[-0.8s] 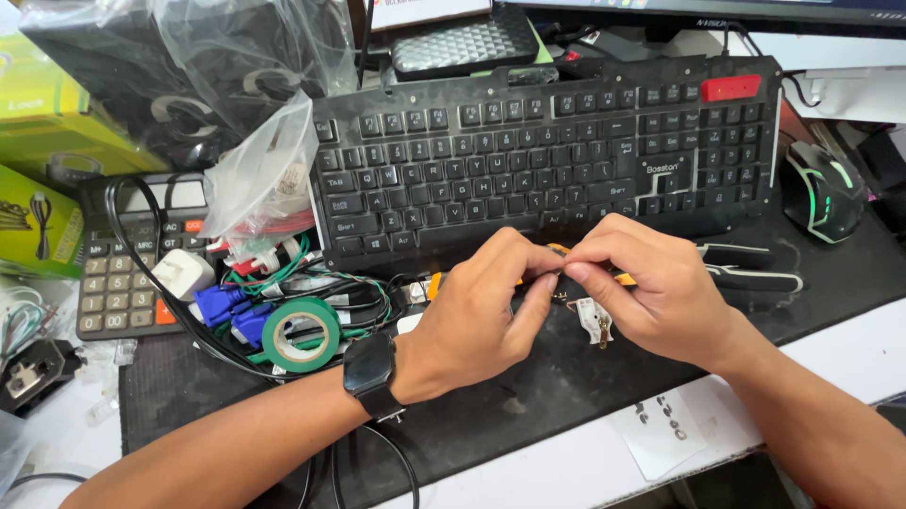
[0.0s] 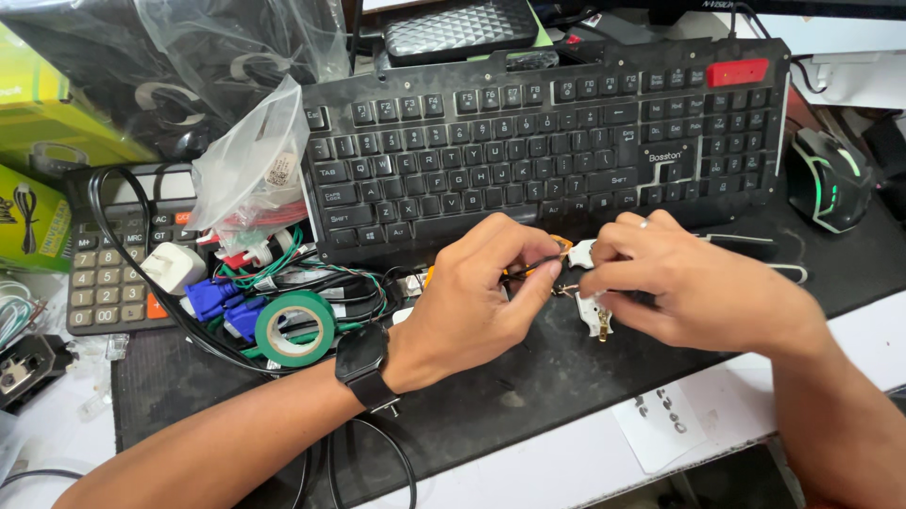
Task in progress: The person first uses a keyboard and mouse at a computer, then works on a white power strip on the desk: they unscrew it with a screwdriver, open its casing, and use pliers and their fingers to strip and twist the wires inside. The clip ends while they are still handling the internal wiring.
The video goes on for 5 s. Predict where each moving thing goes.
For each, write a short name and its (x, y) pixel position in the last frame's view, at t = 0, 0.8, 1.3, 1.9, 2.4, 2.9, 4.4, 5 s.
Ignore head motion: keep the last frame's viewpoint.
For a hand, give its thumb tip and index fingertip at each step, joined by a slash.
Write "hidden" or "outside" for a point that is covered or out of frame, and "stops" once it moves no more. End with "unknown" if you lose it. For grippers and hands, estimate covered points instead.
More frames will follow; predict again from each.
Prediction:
small brass plug prong: (569, 290) hidden hidden hidden (612, 236) (598, 249) (583, 261) (568, 271)
left hand: (550, 266)/(551, 250) (556, 262)/(553, 244) (554, 260)/(553, 250) (551, 258)/(546, 249) (559, 273)/(555, 265) (560, 272)/(557, 264) (557, 275)/(563, 251) (565, 287)/(567, 259)
right hand: (608, 314)/(590, 304) (563, 308)/(558, 291) (570, 307)/(567, 293) (588, 267)/(560, 244) (620, 241)/(620, 222) (622, 235)/(611, 238) (579, 272)/(578, 243) (585, 263)/(587, 254)

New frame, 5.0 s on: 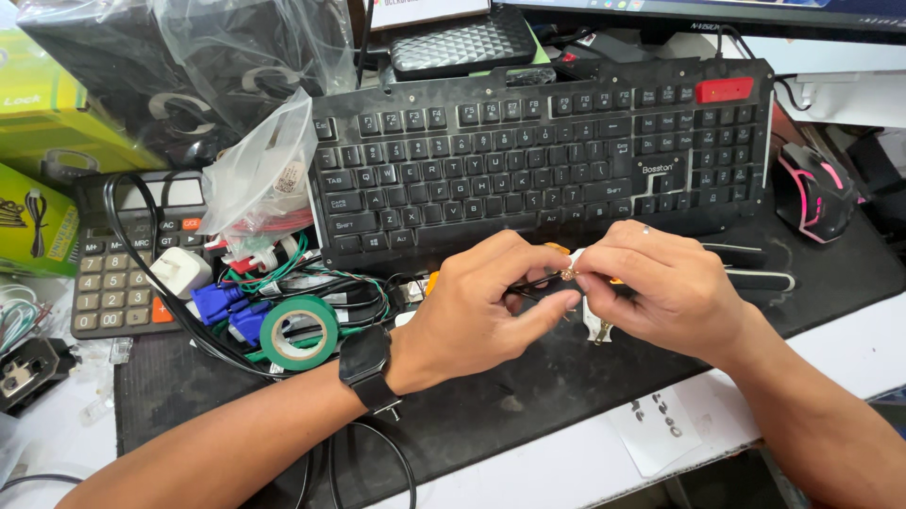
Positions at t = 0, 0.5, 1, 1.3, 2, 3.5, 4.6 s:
black and orange screwdriver: (612, 280) (612, 280) (612, 280) (612, 280) (611, 273) (644, 289) (723, 216)
right hand: (582, 269)/(584, 259) (584, 266)/(584, 260) (656, 265)/(650, 251) (642, 306)/(624, 278) (627, 298)/(626, 282) (649, 312)/(628, 277) (697, 251)/(805, 172)

